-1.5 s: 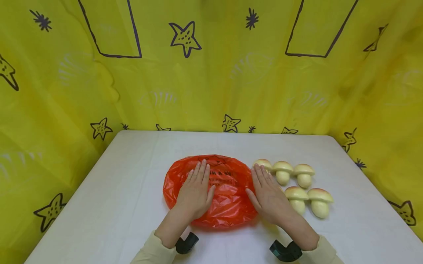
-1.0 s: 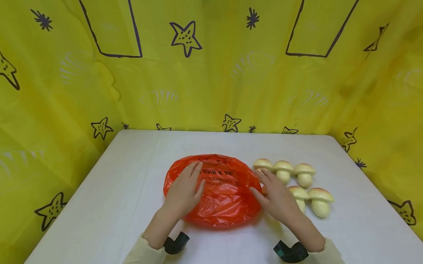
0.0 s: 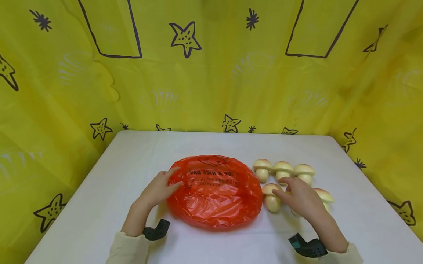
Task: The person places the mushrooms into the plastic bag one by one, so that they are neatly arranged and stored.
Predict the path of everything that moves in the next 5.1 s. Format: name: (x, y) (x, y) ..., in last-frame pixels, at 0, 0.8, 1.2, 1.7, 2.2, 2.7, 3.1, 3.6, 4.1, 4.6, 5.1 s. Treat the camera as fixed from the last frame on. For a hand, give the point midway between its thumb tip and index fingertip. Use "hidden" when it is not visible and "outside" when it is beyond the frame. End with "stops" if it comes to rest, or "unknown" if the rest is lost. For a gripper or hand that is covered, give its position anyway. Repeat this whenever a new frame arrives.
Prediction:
cream toy mushroom: (272, 197) (272, 197) (272, 197) (270, 196) (270, 196) (269, 196) (272, 194) (278, 186) (277, 183) (267, 177) (257, 177)
right hand: (279, 188) (278, 191) (276, 191) (272, 192) (271, 192) (268, 191) (270, 187) (275, 179) (275, 175) (267, 171) (256, 171)

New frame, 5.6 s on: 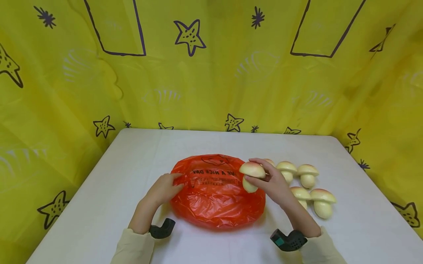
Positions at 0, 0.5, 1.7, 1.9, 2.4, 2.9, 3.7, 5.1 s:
cream toy mushroom: (252, 176) (242, 173) (217, 170) (213, 170) (204, 169) (201, 171) (199, 173) (198, 174)
right hand: (251, 169) (242, 166) (215, 163) (211, 163) (203, 162) stops

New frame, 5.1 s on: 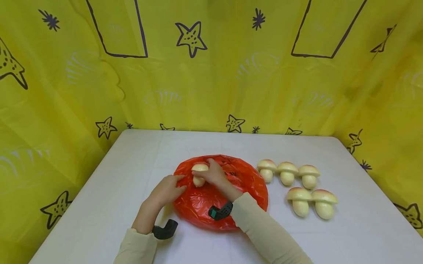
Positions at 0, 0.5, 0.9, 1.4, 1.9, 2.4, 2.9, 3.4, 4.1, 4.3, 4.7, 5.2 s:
right hand: (203, 165) (212, 167) (222, 167) (232, 168) (237, 168) (247, 170) (255, 172) (262, 172) (281, 176) (286, 177) (296, 178) (306, 185)

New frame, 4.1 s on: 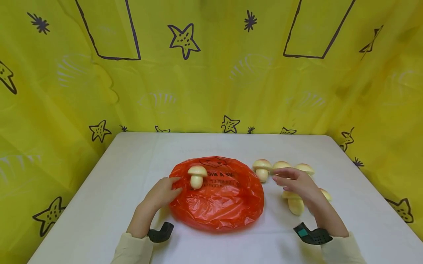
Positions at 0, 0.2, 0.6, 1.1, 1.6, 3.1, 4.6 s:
right hand: (276, 175) (281, 176) (290, 177) (300, 184) (300, 192) (285, 194) (287, 190)

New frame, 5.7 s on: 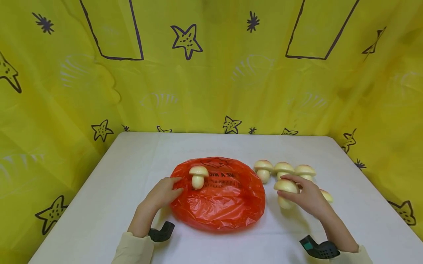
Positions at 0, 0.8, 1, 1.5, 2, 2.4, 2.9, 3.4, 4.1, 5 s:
cream toy mushroom: (286, 193) (264, 184) (259, 180) (241, 179) (230, 176) (225, 177) (221, 176) (217, 178) (216, 178) (214, 177)
right hand: (283, 185) (262, 177) (257, 173) (240, 171) (229, 169) (222, 169) (218, 171) (215, 171) stops

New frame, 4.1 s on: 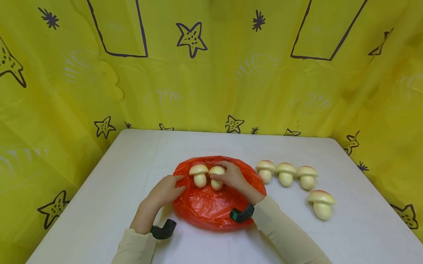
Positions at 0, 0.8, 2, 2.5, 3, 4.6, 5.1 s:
right hand: (216, 170) (215, 168) (229, 167) (237, 171) (249, 173) (285, 180) (297, 181)

